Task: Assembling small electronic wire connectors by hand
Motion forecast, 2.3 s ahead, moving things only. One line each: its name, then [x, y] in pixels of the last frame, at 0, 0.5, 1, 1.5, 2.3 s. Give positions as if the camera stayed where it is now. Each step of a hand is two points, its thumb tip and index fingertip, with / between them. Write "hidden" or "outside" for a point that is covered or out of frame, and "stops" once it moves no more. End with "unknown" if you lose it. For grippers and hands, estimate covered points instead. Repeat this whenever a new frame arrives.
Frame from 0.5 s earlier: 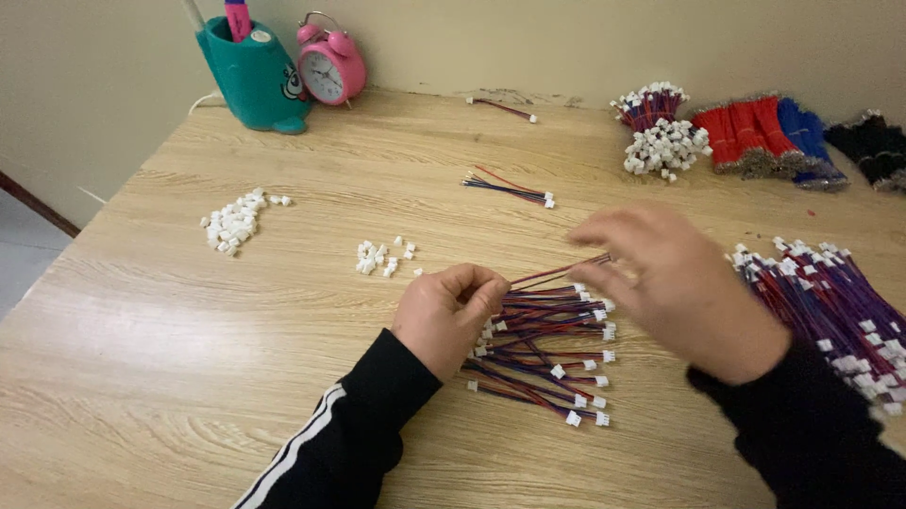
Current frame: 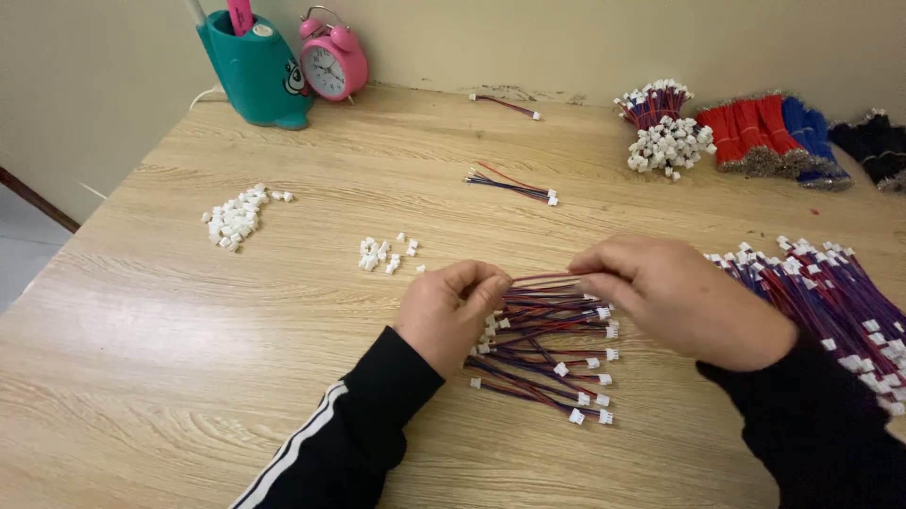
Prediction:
red and blue wire cable with white connector: [545, 279] [553, 297] [555, 307] [567, 281] [540, 289]
left hand: [504, 280]/[509, 291] [552, 312]/[560, 298] [546, 314]/[550, 321] [506, 291]/[507, 307] [511, 283]/[519, 280]
right hand: [583, 283]/[571, 273] [555, 305]/[553, 293] [565, 326]/[564, 309] [616, 286]/[608, 262] [565, 283]/[576, 301]

